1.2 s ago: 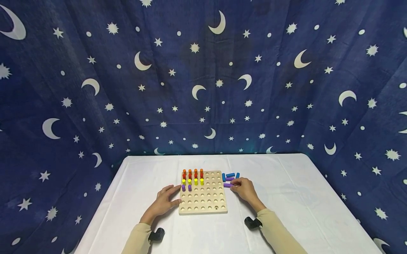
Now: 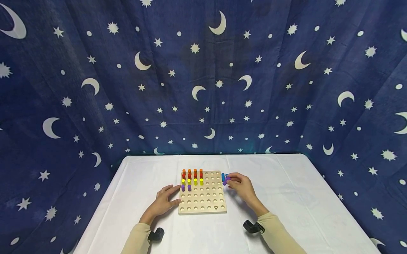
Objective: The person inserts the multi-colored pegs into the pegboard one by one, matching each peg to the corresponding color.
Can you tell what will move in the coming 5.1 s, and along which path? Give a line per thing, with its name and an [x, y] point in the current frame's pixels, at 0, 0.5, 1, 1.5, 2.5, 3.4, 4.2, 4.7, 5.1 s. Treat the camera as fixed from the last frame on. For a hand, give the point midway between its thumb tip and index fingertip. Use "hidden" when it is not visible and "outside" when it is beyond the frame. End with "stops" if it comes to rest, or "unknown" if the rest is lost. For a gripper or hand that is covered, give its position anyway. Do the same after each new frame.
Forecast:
purple peg: [226, 181] [219, 183] [208, 184] [200, 184] [196, 185] stops
right hand: [229, 180] [220, 182] [210, 184] [200, 186] [196, 187] [196, 189] [206, 182] [221, 179] [231, 178]

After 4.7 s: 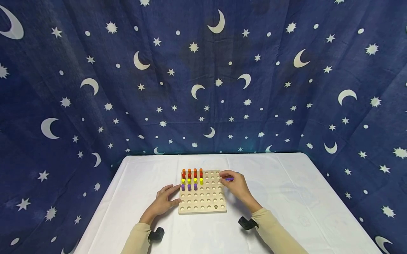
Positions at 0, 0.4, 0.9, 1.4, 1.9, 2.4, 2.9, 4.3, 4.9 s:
purple peg: [230, 179] [230, 179] [230, 179] [229, 178] [229, 180] [229, 180] [226, 181] [204, 185] [201, 185]
right hand: [221, 178] [231, 177] [233, 178] [234, 180] [234, 180] [233, 179] [227, 180] [204, 187] [202, 187]

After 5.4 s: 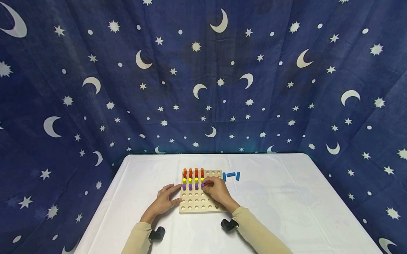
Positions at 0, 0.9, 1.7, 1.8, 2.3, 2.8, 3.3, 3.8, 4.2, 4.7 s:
blue peg: hidden hidden [238, 176] [238, 176] [239, 175] [239, 175] [238, 176] [232, 178] [225, 177] [211, 181]
right hand: [204, 188] [223, 173] [238, 172] [239, 172] [240, 174] [240, 176] [239, 178] [233, 180] [225, 179] [211, 183]

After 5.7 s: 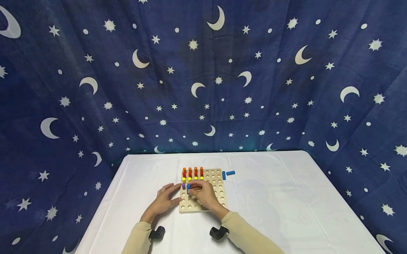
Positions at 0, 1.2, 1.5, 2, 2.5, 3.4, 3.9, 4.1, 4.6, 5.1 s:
right hand: [188, 189] [183, 192] [186, 190] [198, 181] [214, 175] [229, 170] [233, 171] [234, 171] stops

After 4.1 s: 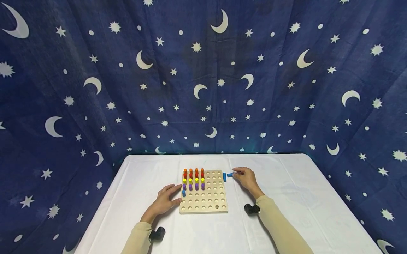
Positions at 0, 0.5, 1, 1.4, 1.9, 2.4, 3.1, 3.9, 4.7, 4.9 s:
blue peg: [231, 175] [231, 175] [232, 175] [234, 175] [232, 176] [227, 176] [217, 179] [202, 183] [190, 190] [190, 190]
right hand: [235, 173] [235, 176] [237, 176] [237, 174] [234, 174] [227, 177] [216, 180] [202, 184] [190, 192] [190, 193]

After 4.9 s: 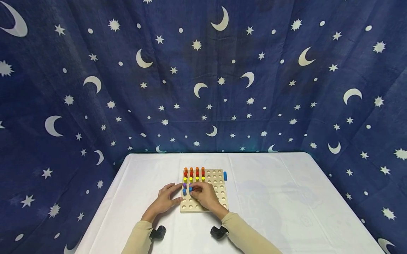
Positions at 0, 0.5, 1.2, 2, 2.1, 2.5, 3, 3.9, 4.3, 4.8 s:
right hand: [190, 191] [191, 192] [203, 180] [226, 172] [228, 172] [229, 171] [227, 174] [227, 176] stops

